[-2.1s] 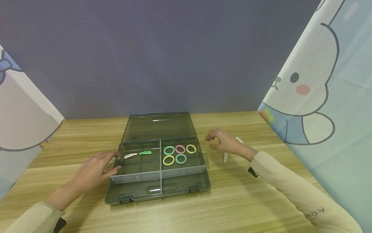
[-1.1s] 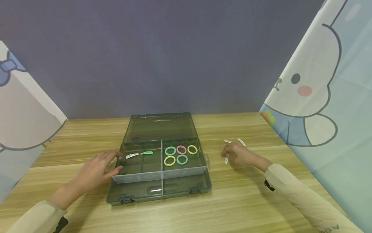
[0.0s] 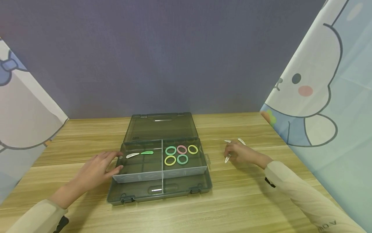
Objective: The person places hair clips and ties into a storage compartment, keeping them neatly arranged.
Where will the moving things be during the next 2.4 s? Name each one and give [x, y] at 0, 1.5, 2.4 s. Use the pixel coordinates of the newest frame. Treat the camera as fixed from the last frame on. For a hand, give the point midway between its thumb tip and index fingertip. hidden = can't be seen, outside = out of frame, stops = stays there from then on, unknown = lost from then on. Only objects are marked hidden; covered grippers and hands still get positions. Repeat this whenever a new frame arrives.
white hair clip: [228, 158] [224, 151] [215, 140]
right hand: [230, 162] [227, 155] [216, 143]

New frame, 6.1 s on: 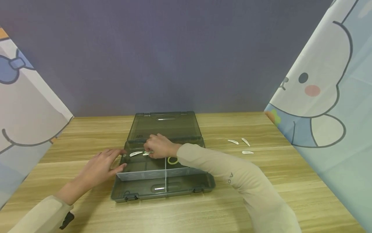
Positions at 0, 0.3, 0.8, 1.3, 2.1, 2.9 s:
right hand: [146, 158] [146, 159] [145, 160] [145, 159] [150, 152] [170, 146]

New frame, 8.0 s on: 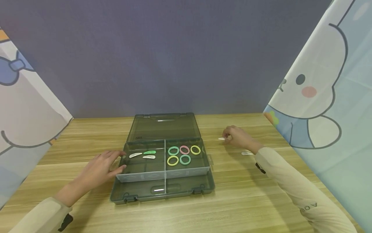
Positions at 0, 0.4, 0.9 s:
white hair clip: [223, 138] [218, 136] [209, 137]
right hand: [225, 142] [220, 138] [212, 138]

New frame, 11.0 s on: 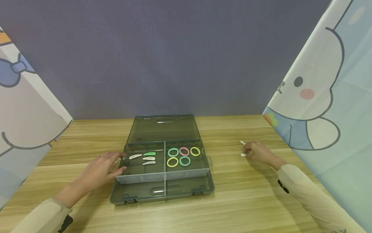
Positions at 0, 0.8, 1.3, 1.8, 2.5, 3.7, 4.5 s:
white hair clip: [246, 155] [245, 152] [239, 149] [227, 146] [208, 145] [169, 151] [146, 157]
right hand: [247, 158] [245, 156] [240, 152] [228, 149] [207, 148] [167, 154] [143, 161]

